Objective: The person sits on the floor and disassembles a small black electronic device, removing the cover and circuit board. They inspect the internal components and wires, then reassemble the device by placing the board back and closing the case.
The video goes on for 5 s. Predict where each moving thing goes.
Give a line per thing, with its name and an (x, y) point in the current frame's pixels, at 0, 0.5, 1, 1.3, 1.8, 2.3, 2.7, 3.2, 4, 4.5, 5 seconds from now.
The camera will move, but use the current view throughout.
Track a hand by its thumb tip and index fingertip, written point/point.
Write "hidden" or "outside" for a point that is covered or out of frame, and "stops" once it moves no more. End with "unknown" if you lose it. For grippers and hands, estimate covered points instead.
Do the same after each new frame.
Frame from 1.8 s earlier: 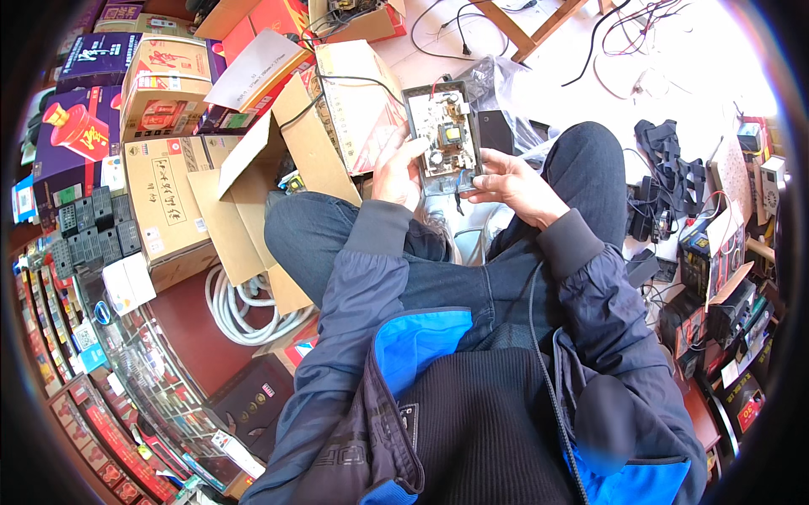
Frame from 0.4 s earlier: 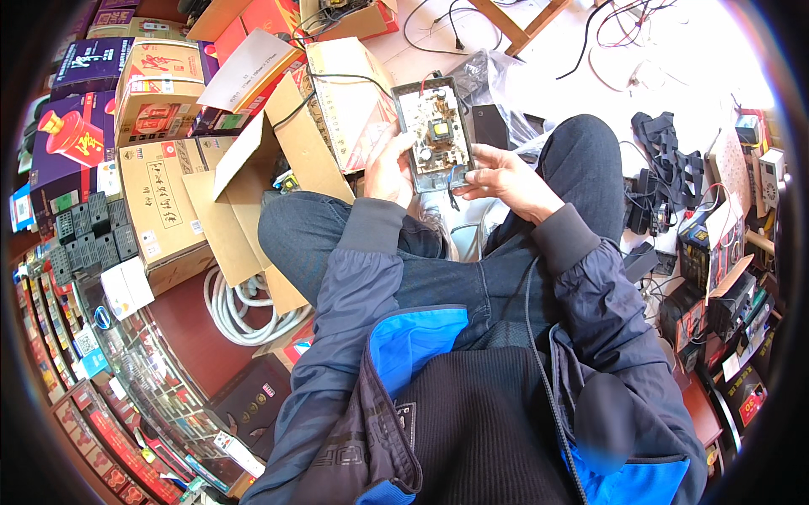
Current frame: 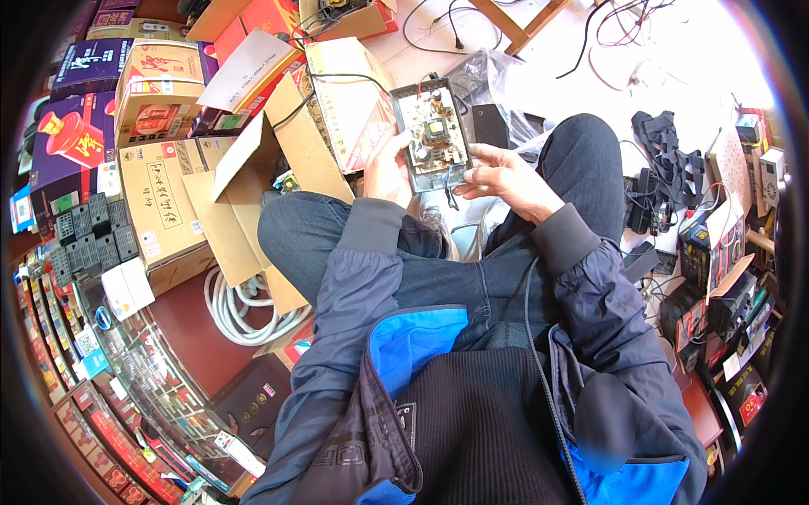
black plastic case base: (431, 134) (422, 141) (427, 144) (444, 155) (414, 144) stops
green-backed circuit board with wires: (431, 129) (423, 135) (426, 139) (453, 149) (503, 117) (505, 120) (500, 120) (487, 122) (484, 130) stops
left hand: (406, 136)/(412, 116) (379, 120)/(429, 111) (391, 123)/(428, 116) (430, 134)/(452, 130) (363, 124)/(397, 109) (354, 133)/(395, 106) (357, 135)/(387, 111) (348, 134)/(390, 108) (355, 129)/(390, 108) stops
right hand: (468, 174)/(457, 153) (466, 183)/(445, 156) (468, 163)/(473, 133) (465, 171)/(460, 139) (518, 130)/(490, 126) (526, 131)/(488, 125) (521, 130)/(490, 120) (540, 169)/(476, 117) (512, 119)/(476, 116) (517, 112)/(474, 113) (515, 113)/(474, 113)

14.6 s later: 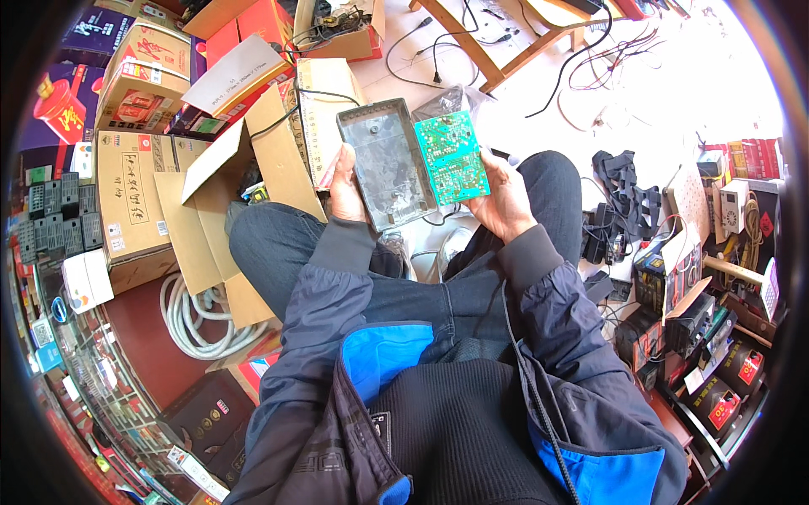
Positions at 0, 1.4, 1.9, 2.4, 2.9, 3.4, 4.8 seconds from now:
green-backed circuit board with wires: (451, 158) (422, 172) (421, 170) (424, 169) stops
left hand: (341, 145)/(367, 132) (417, 171)/(427, 159) (406, 164)/(423, 155) (416, 170)/(420, 149) (416, 165)/(422, 149) (414, 166)/(422, 150) (397, 147)/(419, 140)
right hand: (484, 151)/(456, 142) (436, 196)/(441, 154) (453, 185)/(446, 153) (449, 189)/(441, 156) (450, 178)/(443, 156) stops

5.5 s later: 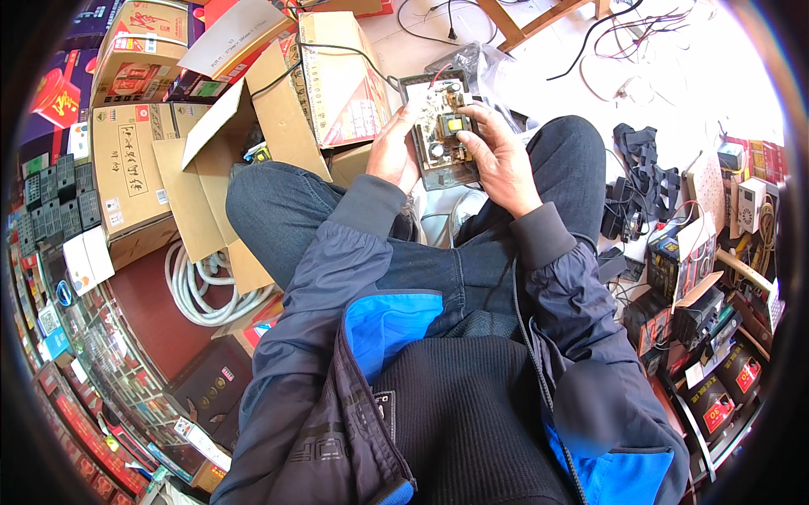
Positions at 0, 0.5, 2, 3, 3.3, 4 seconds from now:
black plastic case base: (441, 130) hidden (444, 130) (373, 116) (369, 112) (407, 103)
green-backed circuit board with wires: (441, 124) (442, 125) (442, 124) (369, 110) (365, 105) (403, 98)
right hand: (461, 139)/(461, 115) (462, 139)/(459, 116) (467, 137)/(466, 108) (676, 191)/(676, 186) (654, 81)/(640, 68) (462, 147)/(504, 129)

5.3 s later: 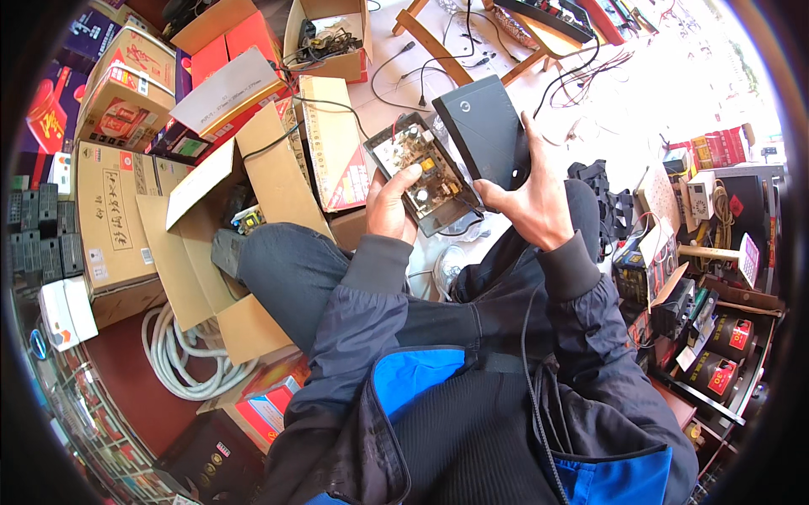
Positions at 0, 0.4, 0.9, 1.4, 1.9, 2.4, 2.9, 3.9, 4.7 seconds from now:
green-backed circuit board with wires: (420, 169) (421, 167) (428, 169) (426, 167) (425, 167) (404, 156) (411, 161) (428, 170) (422, 172)
black plastic case cover: (484, 134) (510, 148) (523, 150) (542, 155) (509, 147) (429, 173) (423, 177) (522, 133) (608, 72)
left hand: (412, 169)/(407, 146) (410, 166)/(412, 146) (386, 152)/(406, 137) (381, 152)/(400, 138) (383, 153)/(404, 138) (387, 153)/(418, 139) (388, 152)/(423, 136) (425, 169)/(424, 143) (425, 175)/(416, 152)
right hand: (486, 185)/(531, 114) (532, 165)/(527, 133) (581, 153)/(506, 134) (608, 168)/(519, 136) (548, 159)/(503, 136) (440, 207)/(480, 139) (437, 208)/(474, 143) (542, 152)/(541, 128) (596, 111)/(607, 82)

